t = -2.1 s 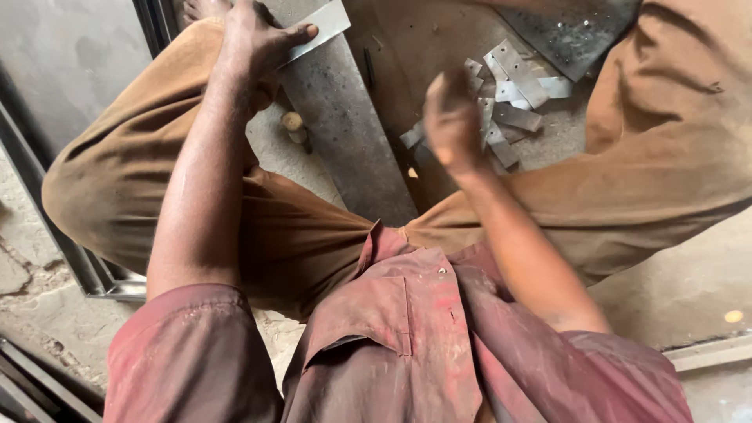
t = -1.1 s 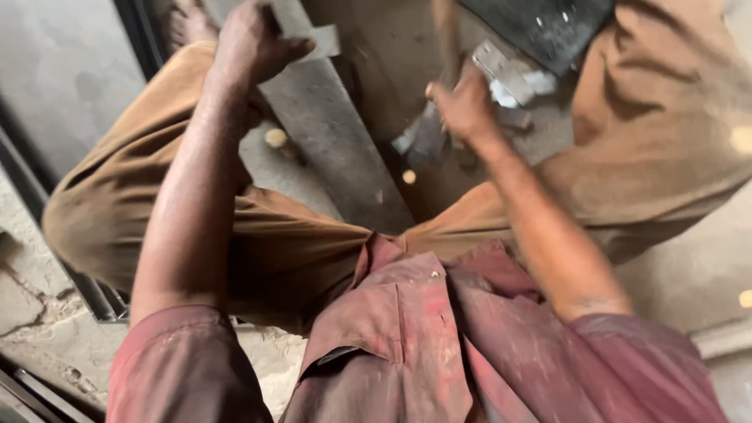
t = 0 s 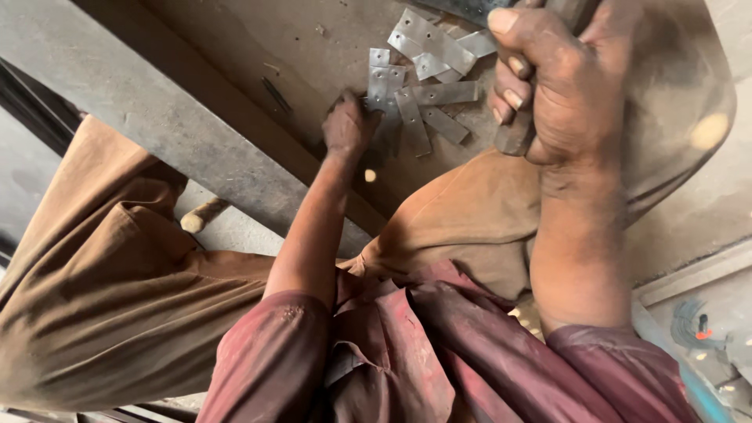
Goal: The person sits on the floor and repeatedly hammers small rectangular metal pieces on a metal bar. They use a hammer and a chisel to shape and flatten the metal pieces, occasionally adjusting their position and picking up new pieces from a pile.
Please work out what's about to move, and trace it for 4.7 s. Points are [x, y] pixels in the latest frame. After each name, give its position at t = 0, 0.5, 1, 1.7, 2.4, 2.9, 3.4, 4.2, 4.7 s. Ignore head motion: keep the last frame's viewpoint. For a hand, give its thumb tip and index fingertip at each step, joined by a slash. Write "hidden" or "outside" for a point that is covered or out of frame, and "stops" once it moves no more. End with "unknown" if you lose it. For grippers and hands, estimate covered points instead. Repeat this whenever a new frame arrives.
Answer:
wooden mallet: [555, 29] [524, 39] [411, 66] [140, 134] [316, 87] [340, 97] [529, 55] [418, 13] [257, 104]
small flat metal strip: hidden [363, 65] [241, 97] [173, 121] [192, 134] [198, 94] [183, 86] [180, 94] [186, 92]
left hand: [380, 111]/[355, 94] [364, 84]/[357, 83] [202, 64]/[194, 47] [171, 132]/[145, 109] [162, 152]/[178, 99] [184, 107]/[113, 87] [167, 105]/[122, 89] [171, 109]/[120, 88] [171, 106]/[132, 84]
right hand: [507, 18]/[542, 5] [481, 16]/[496, 28] [362, 84]/[391, 69] [114, 149]/[97, 106] [331, 159]/[352, 152] [340, 153]/[356, 148] [424, 59]/[418, 45] [379, 43]/[380, 67] [285, 135]/[293, 106]

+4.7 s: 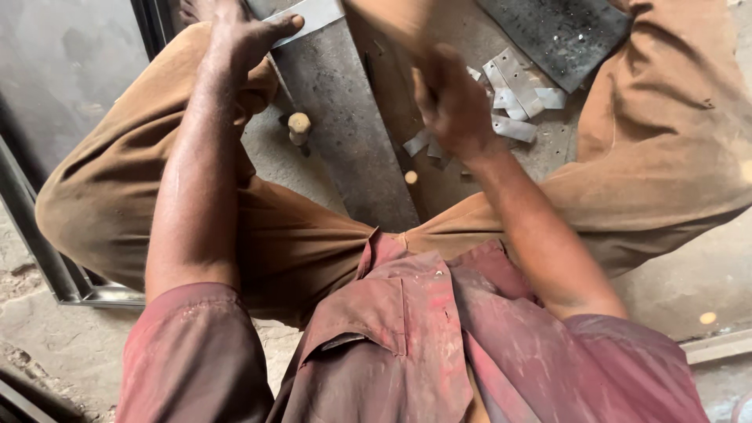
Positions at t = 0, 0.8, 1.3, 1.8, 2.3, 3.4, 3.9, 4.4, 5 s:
wooden mallet: [409, 33] [606, 45] [702, 31] outside [541, 22] outside outside outside outside
small flat metal strip: [305, 20] [332, 10] hidden hidden hidden hidden hidden hidden hidden
small flat metal strip: hidden hidden [438, 91] [460, 10] outside [301, 5] [301, 3] [299, 9] [300, 10]
left hand: [293, 24]/outside [330, 17]/outside [452, 105]/[433, 82] outside [275, 11]/[242, 16] [295, 15]/outside [298, 16]/outside [296, 14]/outside [296, 18]/outside
right hand: [417, 69]/[438, 46] [630, 12]/[604, 40] outside/[692, 5] outside/[634, 3] [502, 85]/[512, 91] outside/[578, 12] [487, 22]/[495, 29] [423, 42]/[438, 47] [445, 21]/[442, 40]

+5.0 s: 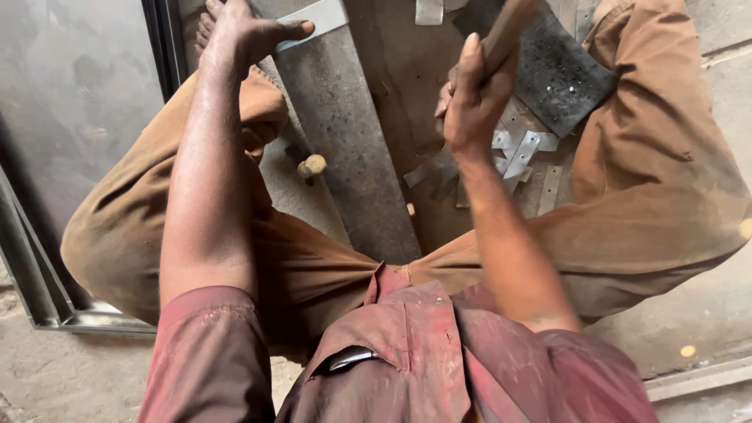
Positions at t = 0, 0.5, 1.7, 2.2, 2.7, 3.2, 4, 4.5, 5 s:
wooden mallet: [508, 29] [598, 54] [655, 80] [585, 63] [687, 106] [538, 35] [658, 86] outside [699, 85]
small flat metal strip: [309, 24] [388, 39] hidden hidden hidden hidden hidden hidden hidden
small flat metal strip: hidden hidden outside [304, 27] [313, 25] [302, 21] [432, 47] hidden hidden
small flat metal strip: hidden hidden [461, 132] [461, 132] [461, 132] [461, 132] [461, 132] [466, 98] [468, 36]
left hand: [305, 33]/outside [398, 51]/[378, 7] outside [278, 31]/[218, 5] [302, 28]/outside [296, 19]/[265, 7] [428, 35]/[407, 14] [471, 106]/[449, 93] [444, 31]/[432, 22]
right hand: [456, 52]/[451, 67] [566, 47]/[577, 57] [654, 43]/[648, 58] [549, 87]/[553, 94] [549, 58]/[560, 62] [462, 51]/[467, 56] [642, 47]/[645, 67] outside [687, 42]/[691, 68]

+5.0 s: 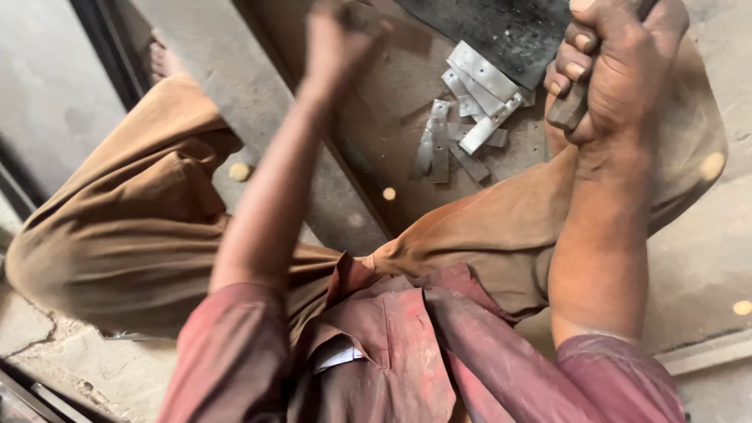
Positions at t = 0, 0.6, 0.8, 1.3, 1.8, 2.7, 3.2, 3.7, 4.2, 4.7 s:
wooden mallet: [605, 41] [587, 77] [642, 84] outside [391, 66] [324, 61] [672, 57] outside outside outside
small flat metal strip: [390, 29] [237, 48] [249, 45] [250, 50] [251, 46] [253, 46] [325, 39] outside stops
small flat metal strip: hidden hidden hidden hidden hidden hidden [425, 134] [459, 111] [440, 142] [365, 59]
left hand: [377, 28]/[364, 21] [201, 40]/[170, 39] [231, 63]/[187, 47] [230, 60]/[210, 47] [233, 52]/[219, 49] [231, 65]/[186, 42] [312, 43]/[291, 21] [470, 109]/[456, 98] [437, 133]/[437, 116] [322, 57]/[319, 24]
right hand: outside/[592, 24] [501, 124]/[513, 118] [623, 63]/[604, 68] outside [373, 60]/[387, 90] [327, 105]/[344, 83] [671, 3]/[668, 40] outside [686, 1]/[683, 23] [666, 66]/[673, 77]

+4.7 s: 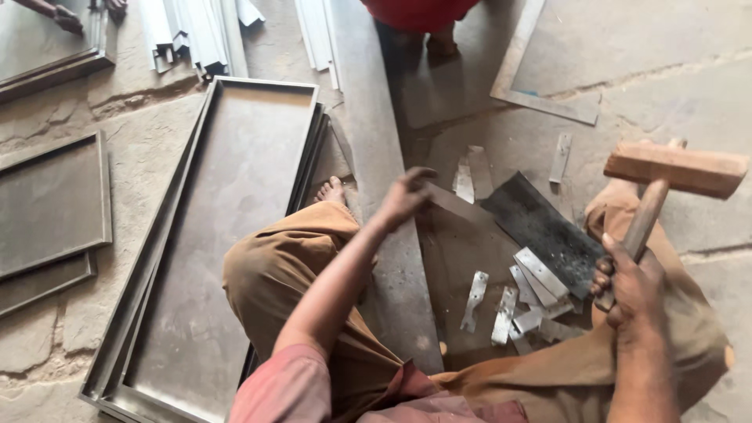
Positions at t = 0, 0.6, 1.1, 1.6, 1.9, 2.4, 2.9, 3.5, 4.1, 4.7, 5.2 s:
wooden mallet: [656, 200] [610, 194] [590, 184] [562, 220] [572, 207] [475, 207] [484, 202] [456, 211] [482, 200] [507, 206] [634, 226]
small flat metal strip: [452, 202] [396, 182] [388, 206] [382, 214] [377, 203] [376, 199] [374, 202] [377, 202] [375, 204] [388, 185] [453, 181]
small flat metal strip: [475, 301] [475, 301] [475, 301] [475, 301] [475, 301] [475, 301] [475, 301] [475, 301] [475, 301] [475, 301] [465, 266]
left hand: [428, 196]/[432, 182] [384, 197]/[378, 190] [379, 202]/[341, 180] [373, 213]/[355, 203] [370, 202]/[355, 195] [370, 198]/[354, 182] [371, 196]/[356, 183] [373, 200]/[354, 184] [371, 202]/[356, 192] [387, 188]/[374, 168] [469, 263]/[461, 252]
right hand: [605, 239]/[612, 248] [571, 239]/[577, 245] [555, 240]/[566, 251] [509, 272]/[521, 274] [508, 251]/[521, 251] [462, 242]/[477, 243] [454, 239]/[469, 240] [439, 238]/[457, 235] [461, 233]/[457, 254] [500, 221]/[507, 238] [641, 203]/[626, 224]

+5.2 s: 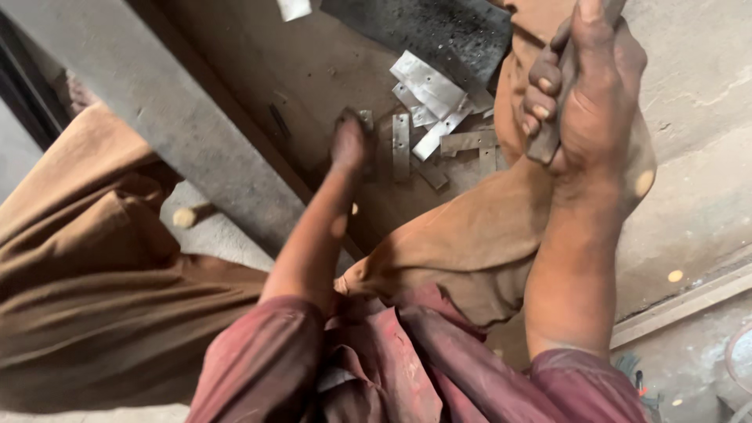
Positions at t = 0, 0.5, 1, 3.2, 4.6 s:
wooden mallet: [578, 59] [561, 52] [504, 67] [513, 81] [574, 103]
small flat metal strip: [365, 139] [356, 58] [210, 114] hidden hidden
left hand: [371, 125]/[356, 114] [356, 67]/[344, 51] [185, 124]/[162, 104] unknown
right hand: [592, 15]/[563, 53] [576, 10]/[555, 42] [464, 72]/[476, 70] [479, 68]/[489, 78] [606, 46]/[593, 77]

